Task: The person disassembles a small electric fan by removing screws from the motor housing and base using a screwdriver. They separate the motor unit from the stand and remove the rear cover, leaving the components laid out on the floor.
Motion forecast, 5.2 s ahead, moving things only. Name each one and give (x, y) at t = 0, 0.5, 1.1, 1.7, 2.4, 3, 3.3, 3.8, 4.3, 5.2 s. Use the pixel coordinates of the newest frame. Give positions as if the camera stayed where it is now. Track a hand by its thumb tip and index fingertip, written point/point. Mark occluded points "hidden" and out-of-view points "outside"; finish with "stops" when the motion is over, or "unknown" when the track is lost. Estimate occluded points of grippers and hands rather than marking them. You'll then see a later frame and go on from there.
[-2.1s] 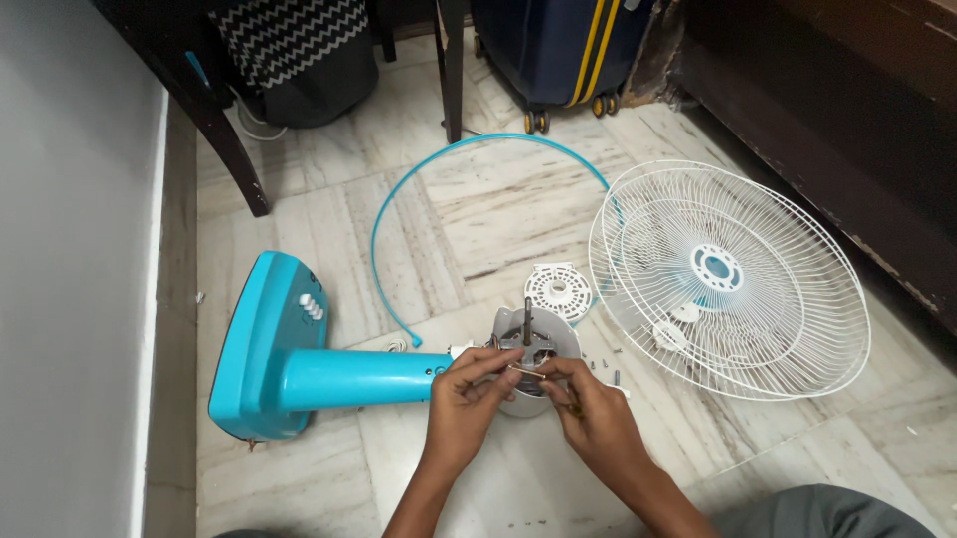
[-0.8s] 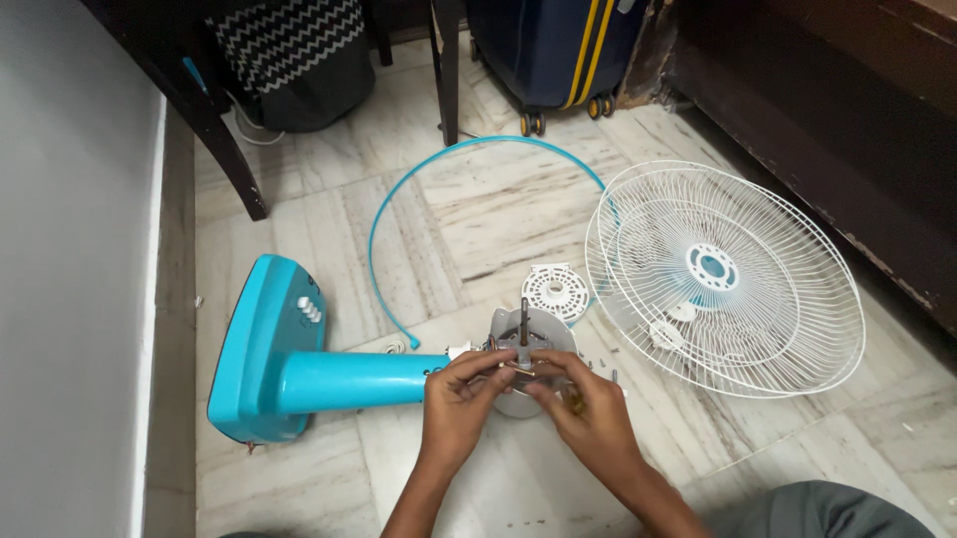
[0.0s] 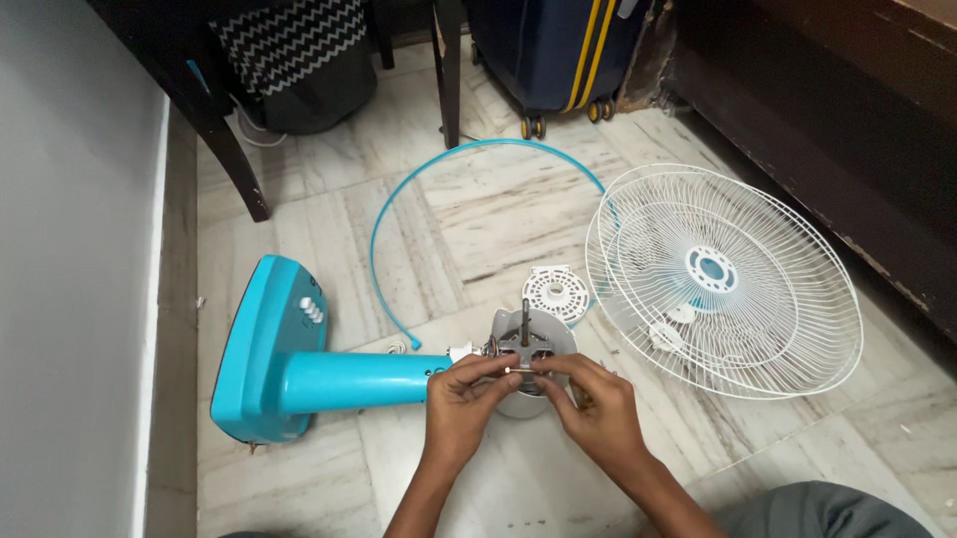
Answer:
yellow-handled screwdriver: (582, 396) (587, 395) (580, 388) (571, 387) (569, 387) (567, 388) (572, 385) (578, 390) (584, 394) (605, 387)
left hand: (515, 381)/(515, 356) (511, 381)/(510, 359) (512, 380)/(509, 360) (512, 378)/(508, 357) (513, 380)/(509, 359) (512, 381)/(509, 360) (511, 380)/(508, 359) (514, 383)/(512, 362) (515, 385)/(513, 361) (485, 361)/(485, 345)
right hand: (539, 383)/(538, 361) (547, 385)/(542, 356) (546, 373)/(542, 351) (542, 361)/(533, 357) (543, 359)/(532, 351) (537, 372)/(537, 370) (544, 370)/(543, 362) (537, 369)/(535, 370) (539, 386)/(536, 365) (601, 401)/(604, 395)

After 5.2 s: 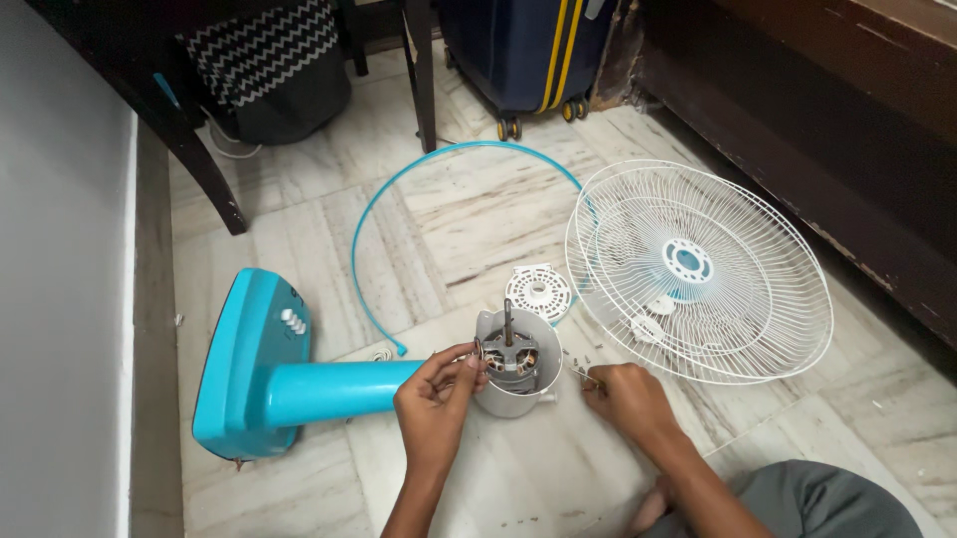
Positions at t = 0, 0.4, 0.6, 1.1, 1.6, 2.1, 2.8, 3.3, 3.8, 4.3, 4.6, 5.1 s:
turquoise table fan body with motor: (341, 390) (341, 390) (341, 390) (341, 390) (339, 389) (338, 390) (328, 392) (325, 365) (332, 335) (327, 332) (349, 330) (387, 327)
yellow-handled screwdriver: (592, 381) (597, 383) (602, 382) (599, 379) (578, 382) (560, 373) (568, 368) (517, 249) (487, 225) (505, 265) (368, 404) (447, 400)
left hand: (472, 361)/(472, 345) (468, 362)/(468, 346) (462, 362)/(462, 349) (450, 390)/(457, 350) (404, 417)/(406, 354) (417, 408)/(419, 359) (414, 409)/(419, 351) (405, 344)/(385, 297) (276, 338)/(213, 321) (273, 365)/(197, 328) (311, 358)/(246, 332) (243, 361)/(223, 354)
right hand: (589, 394)/(592, 389) (593, 395)/(595, 390) (598, 396)/(600, 392) (579, 390)/(586, 379) (549, 394)/(555, 350) (503, 409)/(547, 305) (505, 386)/(545, 310) (479, 292)/(488, 225) (460, 254)/(454, 193) (473, 263)/(487, 242) (336, 439)/(332, 364) (409, 425)/(403, 364)

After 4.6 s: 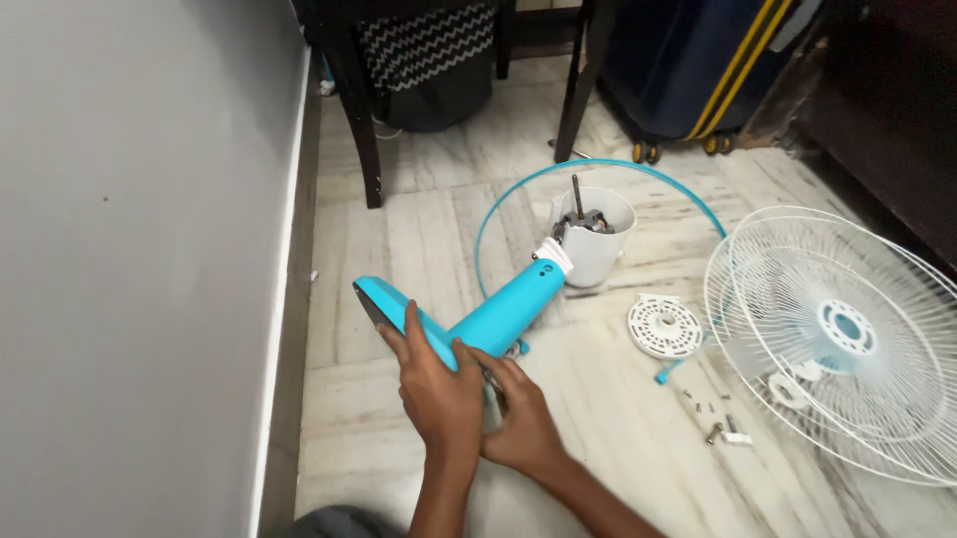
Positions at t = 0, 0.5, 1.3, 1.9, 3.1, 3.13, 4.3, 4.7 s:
turquoise table fan body with motor: (490, 323) (531, 332) (612, 355) (582, 342) (582, 343) (583, 343) stops
yellow-handled screwdriver: (498, 399) (574, 415) (687, 437) (645, 419) (660, 409) (662, 409) (701, 401) (703, 382)
left hand: (457, 342)/(406, 305) (404, 331)/(386, 320) (502, 363)/(510, 386) (474, 352)/(486, 372) (502, 378)/(496, 376) (500, 377)/(494, 376) (541, 453)/(527, 440) (548, 409)/(533, 366)
right hand: (462, 426)/(472, 352) (531, 430)/(535, 368) (635, 454)/(634, 395) (612, 437)/(616, 382) (616, 444)/(644, 377) (613, 439)/(641, 376) (661, 381)/(677, 368) (680, 360)/(680, 347)

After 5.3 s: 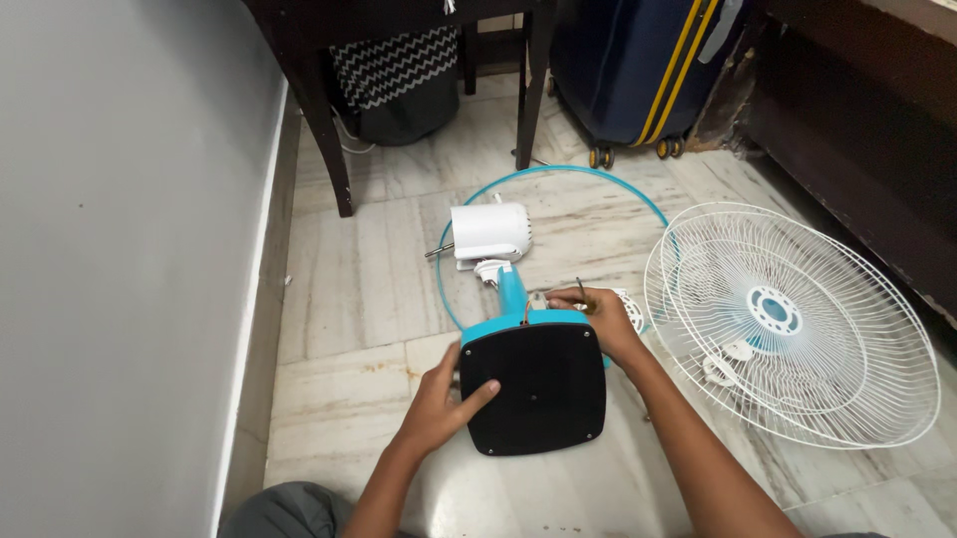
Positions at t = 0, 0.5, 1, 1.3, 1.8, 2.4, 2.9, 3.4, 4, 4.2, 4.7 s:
yellow-handled screwdriver: (583, 296) (604, 329) (608, 366) (608, 370) (596, 367) (614, 381) (619, 371) (612, 352) (600, 335) (603, 341) (608, 355)
left hand: (497, 379)/(474, 334) (557, 346)/(545, 299) (572, 346)/(576, 309) (580, 342)/(578, 312) (579, 341)/(578, 313) (586, 335)/(580, 307) (585, 335)/(579, 307) (584, 333)/(576, 307) stops
right hand: (552, 306)/(548, 296) (596, 333)/(593, 307) (602, 386)/(603, 352) (603, 379)/(604, 353) (594, 377)/(590, 357) (608, 364)/(599, 354) (613, 360)/(604, 351) (612, 358)/(603, 347) (630, 390)/(610, 334) (629, 388)/(610, 336) (614, 357)/(597, 351)

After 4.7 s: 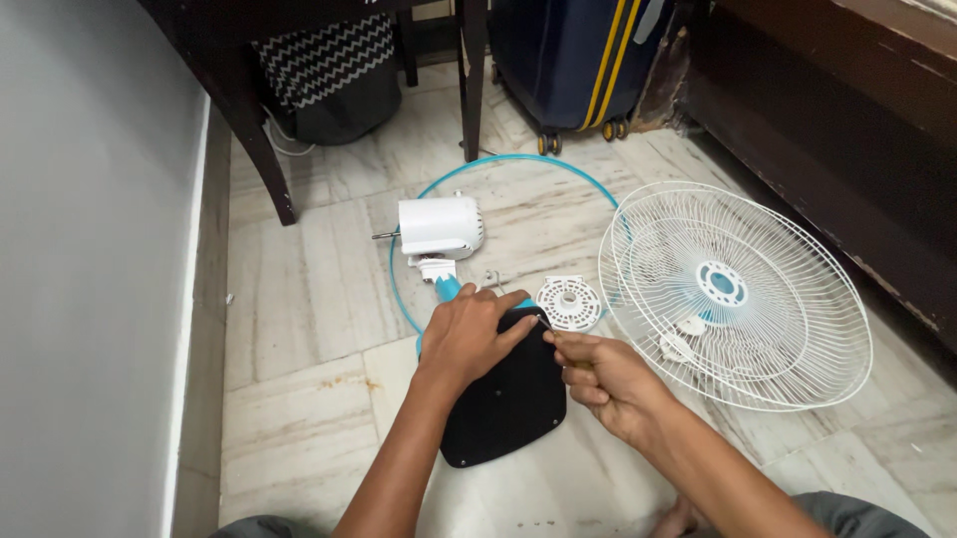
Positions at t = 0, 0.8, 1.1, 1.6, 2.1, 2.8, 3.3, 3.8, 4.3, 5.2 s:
yellow-handled screwdriver: (559, 345) (552, 322) (551, 325) (563, 342) (548, 334) (576, 344) (578, 341) (571, 349) (569, 351) (561, 342)
right hand: (565, 346)/(549, 342) (585, 356)/(569, 335) (581, 370)/(568, 334) (570, 355)/(560, 338) (574, 394)/(558, 346) (576, 336)/(557, 332) (592, 348)/(573, 338) (584, 352)/(566, 342) (581, 353)/(561, 344) (568, 346)/(557, 317)

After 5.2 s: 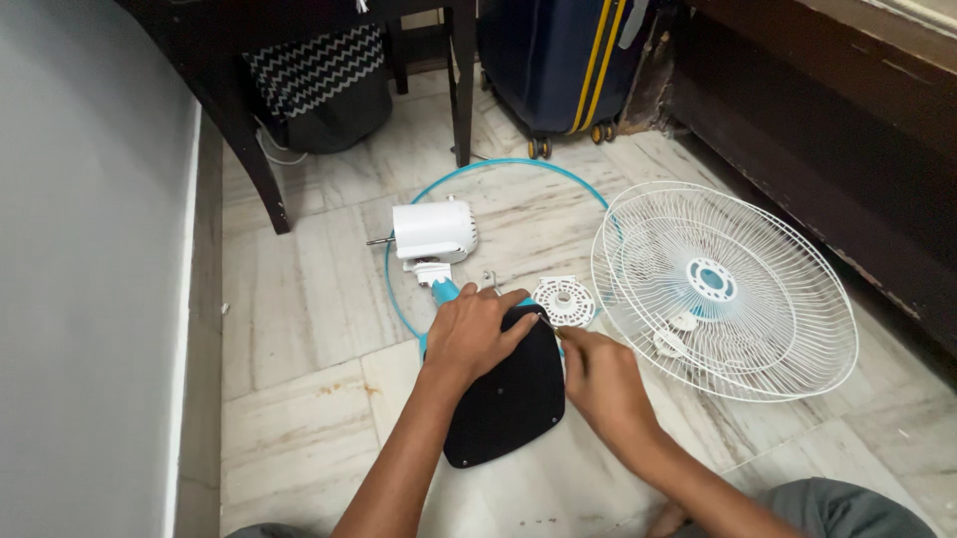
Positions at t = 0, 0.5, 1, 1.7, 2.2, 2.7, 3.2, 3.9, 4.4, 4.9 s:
right hand: (566, 339)/(555, 311) (583, 355)/(560, 322) (575, 341)/(560, 330) (563, 336)/(580, 327) (561, 350)/(551, 330) (567, 332)/(578, 344) (569, 350)/(557, 332) (558, 345)/(565, 335) (567, 353)/(560, 328) (578, 350)/(573, 339)

